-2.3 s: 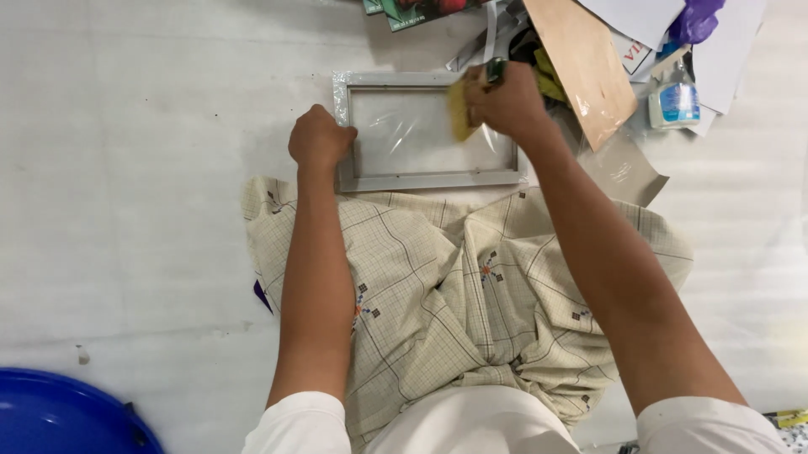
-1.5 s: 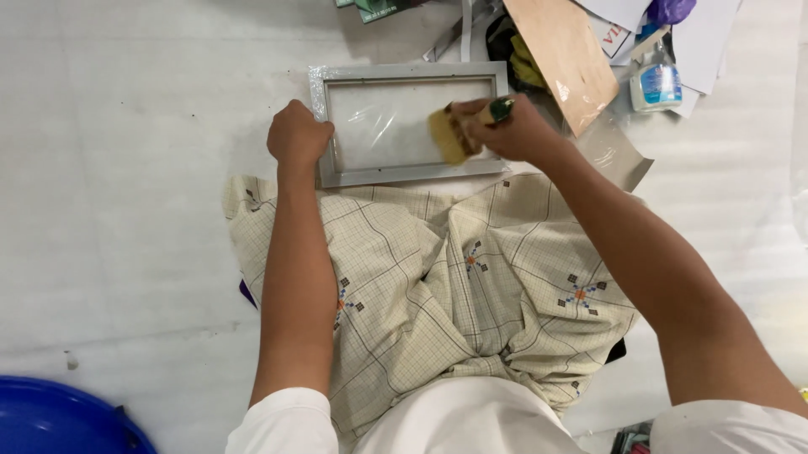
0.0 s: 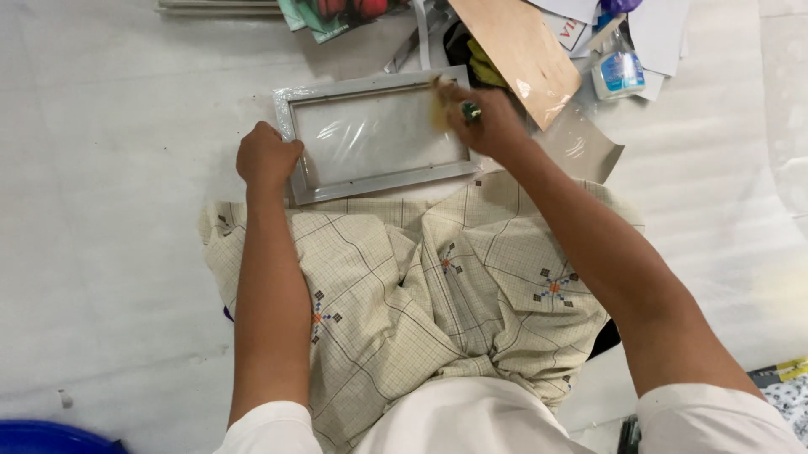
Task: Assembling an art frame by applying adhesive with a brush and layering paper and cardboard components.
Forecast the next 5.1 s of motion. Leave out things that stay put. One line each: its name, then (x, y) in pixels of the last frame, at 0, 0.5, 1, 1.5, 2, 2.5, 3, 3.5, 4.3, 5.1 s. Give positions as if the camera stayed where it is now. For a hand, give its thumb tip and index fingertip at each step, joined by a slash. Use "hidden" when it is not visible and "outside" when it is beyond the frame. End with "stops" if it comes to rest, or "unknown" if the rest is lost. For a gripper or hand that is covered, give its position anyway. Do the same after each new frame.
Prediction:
paintbrush with green-tipped handle: (452, 107) (631, 131) (645, 155) (639, 180) stops
thin plywood backing board: (520, 48) (520, 48) (520, 48) (520, 48) (520, 48) (508, 35) (514, 32) (517, 31) outside outside
left hand: (293, 148)/(278, 144) (302, 145)/(287, 144) (300, 142)/(282, 146) (306, 130)/(282, 140) (296, 121)/(266, 115) (288, 111)/(280, 122) (287, 113)/(281, 126) (286, 117)/(282, 129) (290, 118)/(284, 131) (294, 117)/(288, 131)
right hand: (452, 106)/(445, 97) (625, 138)/(637, 140) (633, 158)/(653, 161) (587, 102)/(602, 90) (484, 104)/(494, 80) (503, 81)/(517, 55) (520, 88)/(527, 37) (486, 56)/(509, 21) (557, 15)/outside outside

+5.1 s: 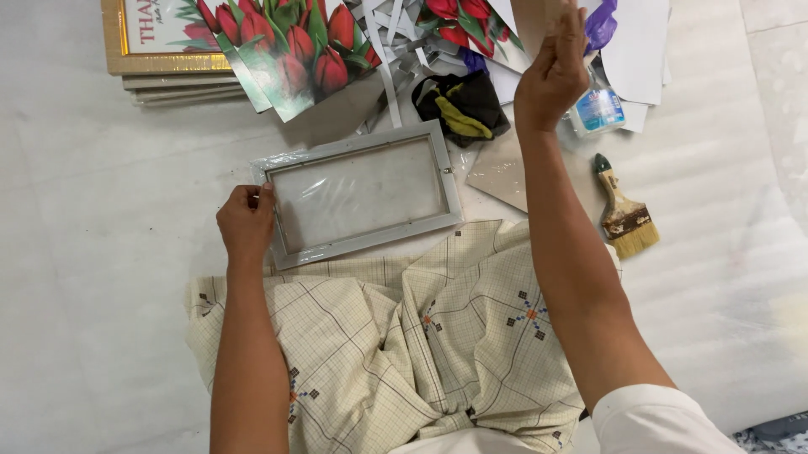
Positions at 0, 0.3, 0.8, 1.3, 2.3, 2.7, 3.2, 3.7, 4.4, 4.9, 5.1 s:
thin plywood backing board: (540, 25) (623, 24) (609, 59) (566, 90) stops
tulip print sheet with grey back: (470, 25) (470, 25) (470, 25) (470, 25) (597, 29) (366, 106) (273, 194) (392, 267) (348, 163) (354, 183) (353, 183)
left hand: (267, 186)/(265, 198) (270, 187)/(268, 199) (378, 151)/(374, 149) (450, 32)/(449, 34) (370, 220)/(367, 187) (347, 239)/(325, 196) (303, 235)/(307, 203) (336, 255)/(344, 223) (275, 203)/(274, 195) (282, 216)/(276, 203) (279, 215)/(272, 197)
right hand: (555, 31)/(574, 5) (624, 6)/outside (595, 69)/(592, 64) (572, 77)/(556, 69) (587, 62)/(596, 54) (433, 167)/(429, 151) (453, 131)/(417, 145) (441, 191)/(439, 192) (422, 153)/(426, 151) (427, 168)/(426, 125) (420, 170)/(416, 140)

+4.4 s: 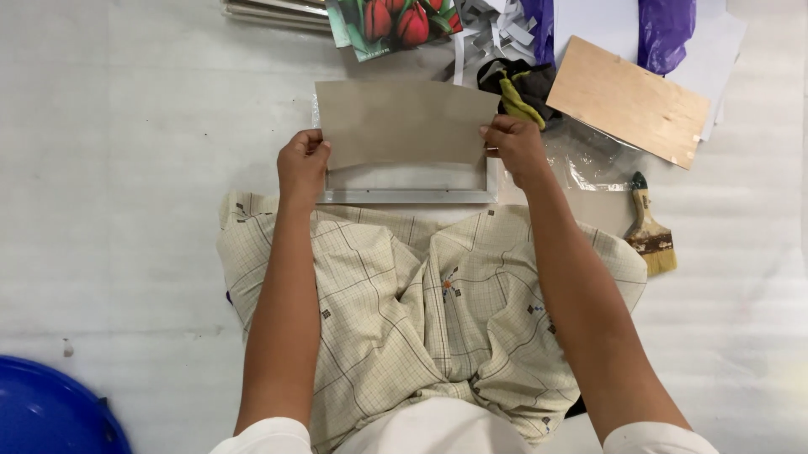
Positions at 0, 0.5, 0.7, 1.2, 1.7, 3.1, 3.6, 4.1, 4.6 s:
tulip print sheet with grey back: (404, 125) (402, 147) stops
left hand: (329, 144)/(328, 137) (329, 159)/(326, 146) (327, 158)/(324, 139) (342, 162)/(322, 131) (392, 167)/(366, 123) (341, 176)/(303, 161) (342, 177)/(304, 161) (348, 163)/(301, 151) (392, 177)/(372, 133)
right hand: (479, 131)/(483, 129) (478, 148)/(487, 106) (470, 149)/(472, 119) (452, 166)/(470, 129) (443, 175)/(454, 130) (467, 181)/(501, 159) (466, 176)/(500, 161) (459, 164)/(490, 132) (430, 181)/(446, 127)

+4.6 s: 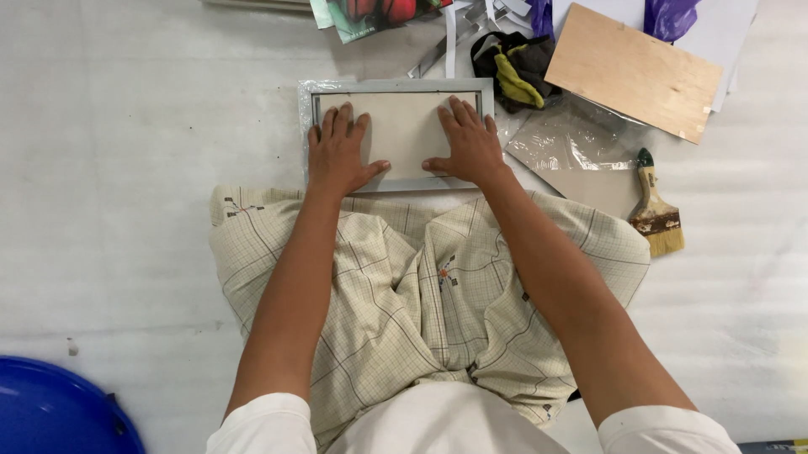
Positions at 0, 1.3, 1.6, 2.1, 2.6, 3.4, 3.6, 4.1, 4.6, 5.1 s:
thin plywood backing board: (634, 73) (634, 73) (634, 73) (634, 73) (634, 73) (634, 73) (634, 73) (635, 71) (663, 68) (640, 69)
left hand: (386, 162)/(365, 117) (349, 141)/(326, 109) (359, 141)/(328, 109) (374, 144)/(344, 109) (375, 138)/(344, 106) (339, 118)/(292, 94) (341, 119)/(295, 94) stops
right hand: (425, 164)/(441, 109) (453, 157)/(470, 107) (436, 151)/(452, 109) (420, 152)/(441, 105) (416, 150)/(437, 103) (621, 61)/(632, 48) (640, 112)/(650, 109) (637, 132)/(691, 133) (722, 100)/(742, 125) (615, 150)/(670, 135)

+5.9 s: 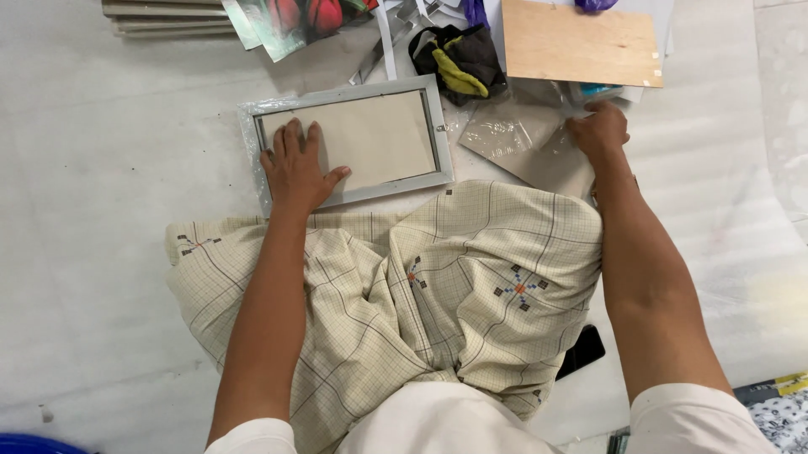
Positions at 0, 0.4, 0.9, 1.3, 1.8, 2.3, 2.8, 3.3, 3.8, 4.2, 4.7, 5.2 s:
clear plastic sheet: (524, 126) (536, 118) (365, 143) (336, 150) (332, 145) (344, 144) (338, 145) (335, 145) (338, 142) (338, 147) (346, 143) (345, 144)
left hand: (346, 168)/(314, 128) (350, 160)/(307, 122) (274, 143)/(323, 139) (287, 155)/(283, 152) (257, 146)/(252, 144) (345, 165)/(323, 138) (313, 164)/(298, 133) (281, 159)/(239, 135) (285, 159)/(248, 159) (340, 171)/(320, 134) (342, 178)/(314, 138) (342, 181)/(314, 138)
right hand: (573, 121)/(587, 110) (567, 88)/(575, 101) (298, 210)/(291, 161) (414, 148)/(411, 131) (407, 163)/(397, 142) (403, 173)/(394, 144) (423, 152)/(411, 136) (414, 154)/(399, 141) (426, 155)/(425, 126) (415, 168)/(414, 131) (419, 177)/(414, 135) (414, 171)/(413, 134)

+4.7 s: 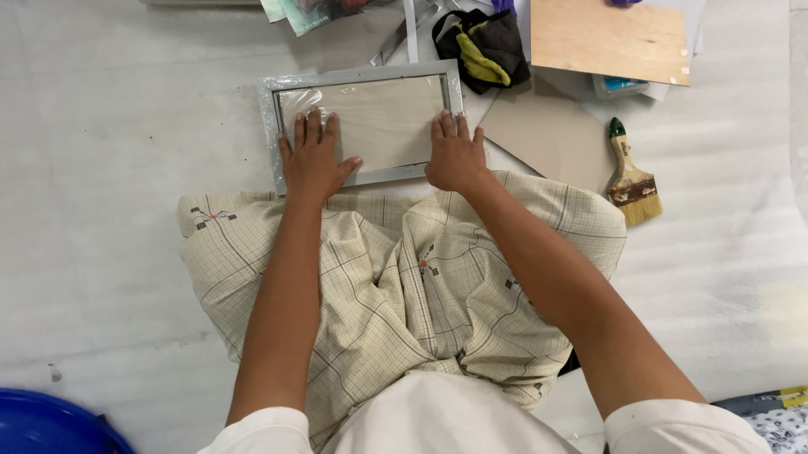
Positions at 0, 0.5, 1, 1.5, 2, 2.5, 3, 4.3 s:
thin plywood backing board: (609, 39) (609, 39) (609, 39) (638, 39) (459, 11) (389, 64) (414, 66) (422, 117)
clear plastic sheet: (369, 125) (367, 125) (376, 128) (383, 157) stops
left hand: (358, 160)/(333, 118) (359, 164)/(333, 118) (356, 158)/(329, 126) (355, 127)/(336, 102) (447, 83)/(448, 27) (266, 76)/(268, 66) (299, 74)/(288, 35) (306, 136)/(266, 115)
right hand: (437, 165)/(435, 122) (432, 158)/(433, 120) (525, 68)/(531, 63) (595, 48)/(605, 43) (484, 81)/(497, 51) (527, 49)/(526, 25) (529, 58)/(523, 34) (476, 132)/(509, 110)

